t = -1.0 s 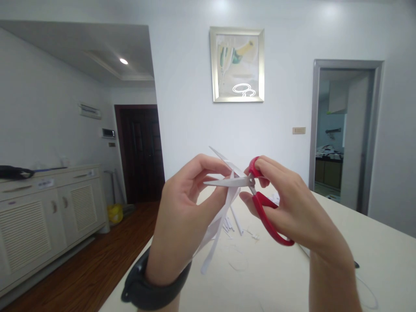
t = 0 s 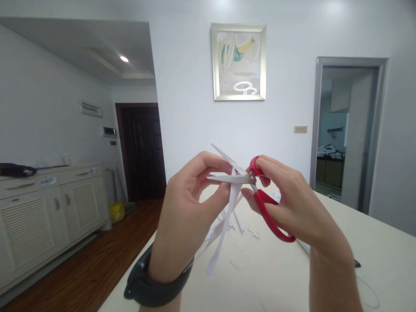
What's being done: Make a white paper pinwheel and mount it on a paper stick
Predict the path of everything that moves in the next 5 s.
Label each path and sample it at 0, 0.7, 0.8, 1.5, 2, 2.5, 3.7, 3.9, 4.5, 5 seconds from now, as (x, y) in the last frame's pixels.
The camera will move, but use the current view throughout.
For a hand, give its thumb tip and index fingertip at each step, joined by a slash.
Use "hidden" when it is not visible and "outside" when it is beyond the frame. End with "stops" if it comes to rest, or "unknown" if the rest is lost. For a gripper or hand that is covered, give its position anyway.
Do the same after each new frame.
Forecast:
red-handled scissors: (252, 178) (252, 177) (252, 175) (253, 177) (259, 170) (255, 182) (264, 168) (265, 167) (282, 168) (282, 165)
white paper square with slits: (228, 211) (226, 211) (226, 209) (226, 212) (220, 199) (218, 196) (241, 207) (247, 215) (252, 234) (248, 242)
left hand: (233, 178)/(234, 175) (235, 178)/(234, 176) (235, 177)/(234, 175) (232, 178)/(236, 175) (224, 170)/(224, 170) (211, 172)/(211, 169) (243, 189)/(249, 186) (239, 186)/(244, 190) (242, 191)/(241, 198) (244, 195)/(243, 198)
right hand: (256, 195)/(256, 188) (263, 194)/(259, 188) (264, 193)/(261, 188) (259, 191)/(263, 190) (240, 185)/(250, 186) (241, 204)/(250, 199) (258, 185)/(254, 180) (250, 182)/(252, 181) (247, 198)/(255, 188) (239, 198)/(254, 187)

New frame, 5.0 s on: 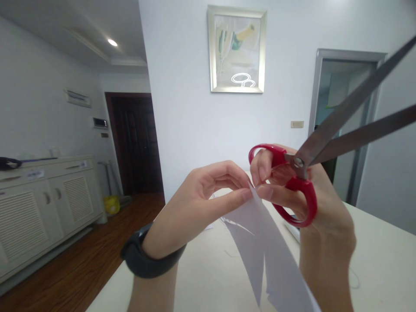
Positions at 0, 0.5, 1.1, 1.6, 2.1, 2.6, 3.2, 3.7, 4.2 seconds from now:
red-handled scissors: (298, 162) (298, 168) (294, 161) (292, 162) (291, 156) (294, 153) (306, 161) (311, 164) (297, 158)
white paper square with slits: (261, 238) (250, 232) (246, 237) (238, 220) (254, 223) (254, 226) (257, 222) (255, 224) (248, 211)
left hand: (254, 191)/(253, 194) (254, 191)/(259, 191) (253, 197)/(255, 189) (251, 184)/(253, 185) (255, 187)/(254, 184) (257, 183)/(257, 181) (256, 184)/(258, 183) (256, 185)/(258, 184) (253, 181)/(252, 177)
right hand: (252, 195)/(267, 184) (253, 199)/(275, 186) (252, 194)/(270, 183) (255, 184)/(269, 181) (256, 183)/(268, 178) (257, 182)/(265, 175) (263, 190)/(274, 181) (265, 184)/(279, 180) (257, 174)/(268, 173)

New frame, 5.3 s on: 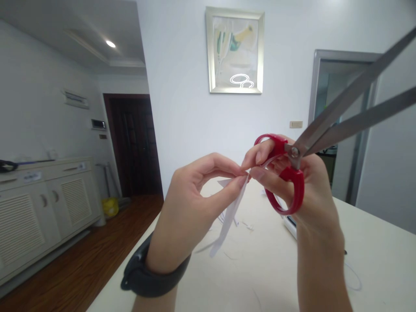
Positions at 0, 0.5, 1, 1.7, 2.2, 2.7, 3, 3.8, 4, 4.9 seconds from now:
red-handled scissors: (294, 153) (298, 166) (279, 171) (280, 154) (268, 165) (258, 173) (258, 171) stops
white paper square with slits: (231, 210) (227, 200) (230, 190) (232, 201) (238, 211) (238, 207) (237, 206) (235, 203) stops
left hand: (244, 181)/(245, 178) (239, 172)/(239, 172) (236, 165)/(235, 166) (241, 168)/(242, 170) (246, 171)/(247, 172) (249, 172)/(247, 172) (244, 173)/(248, 172) (242, 170)/(242, 170) (241, 169)/(243, 168) (229, 177)/(244, 171)
right hand: (251, 172)/(266, 169) (257, 182)/(268, 183) (249, 188)/(252, 182) (253, 169)/(260, 166) (251, 185)/(266, 173) (251, 189)/(256, 176) (257, 186)/(261, 178) (264, 186)/(267, 179) (265, 184)/(268, 178) (264, 187)/(263, 176)

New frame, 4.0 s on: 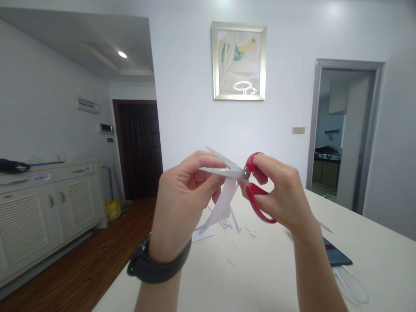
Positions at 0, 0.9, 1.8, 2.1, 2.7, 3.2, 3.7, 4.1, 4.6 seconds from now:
red-handled scissors: (246, 173) (246, 175) (247, 174) (246, 173) (246, 176) (257, 168) (258, 170) (251, 171) (249, 173)
white paper square with slits: (222, 204) (221, 204) (220, 206) (220, 205) (219, 206) (220, 207) (216, 219) (223, 214) (225, 222)
left hand: (227, 174)/(229, 173) (219, 181)/(231, 176) (217, 183)/(231, 176) (216, 182)/(231, 175) (218, 181)/(230, 178) (228, 173)/(230, 175) (228, 176)/(228, 176) (228, 181)/(226, 178) (230, 180)/(229, 177)
right hand: (255, 189)/(256, 183) (253, 192)/(251, 181) (256, 191)/(251, 182) (258, 191)/(252, 182) (259, 192)/(252, 183) (242, 182)/(251, 178) (236, 187)/(242, 189) (230, 193)/(236, 184) (229, 188)/(236, 183)

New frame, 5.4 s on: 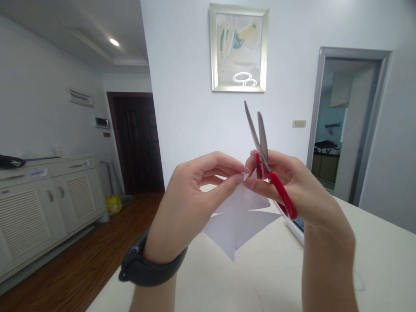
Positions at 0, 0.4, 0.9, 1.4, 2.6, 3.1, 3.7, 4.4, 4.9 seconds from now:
red-handled scissors: (266, 166) (262, 167) (267, 168) (308, 156) (267, 166) (271, 167) (253, 169) (256, 171) (254, 173)
white paper square with slits: (237, 211) (238, 216) (238, 214) (226, 195) (233, 213) (239, 219) (239, 219) (235, 213) (235, 217)
left hand: (246, 176)/(250, 175) (243, 171)/(244, 175) (240, 173)/(238, 174) (205, 161)/(207, 152) (245, 183)/(247, 176) (240, 180)/(244, 181) (237, 182)/(246, 170) (235, 181)/(242, 169) (233, 178)/(241, 172)
right hand: (245, 180)/(249, 178) (241, 184)/(246, 178) (246, 184)/(255, 184) (271, 176)/(273, 178) (249, 178)/(252, 179) (245, 180)/(250, 178) (251, 184)/(259, 183) (250, 191)/(259, 184) (251, 188)/(256, 184)

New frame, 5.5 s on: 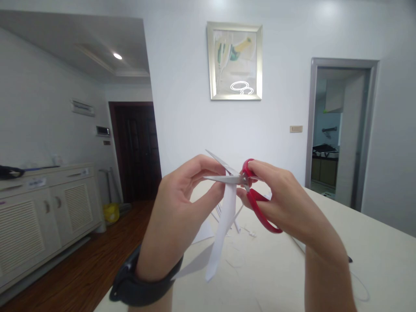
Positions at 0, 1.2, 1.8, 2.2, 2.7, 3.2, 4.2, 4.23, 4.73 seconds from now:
red-handled scissors: (243, 179) (248, 180) (249, 179) (250, 179) (250, 179) (249, 181) (247, 184) (247, 184) (252, 184)
white paper square with slits: (223, 224) (219, 229) (218, 229) (218, 228) (216, 225) (217, 227) (214, 224) (214, 224) (216, 227)
left hand: (224, 184)/(228, 179) (226, 193)/(235, 178) (229, 192)/(241, 169) (226, 192)/(241, 169) (228, 192)/(238, 174) (229, 192)/(240, 176) (224, 199)/(235, 170) (224, 199)/(235, 170) (230, 193)/(240, 175)
right hand: (251, 194)/(248, 191) (257, 199)/(260, 192) (256, 195)/(259, 190) (255, 194)/(258, 188) (257, 194)/(258, 188) (245, 197)/(262, 193) (244, 202)/(258, 195) (243, 202)/(258, 195) (255, 202)/(265, 195)

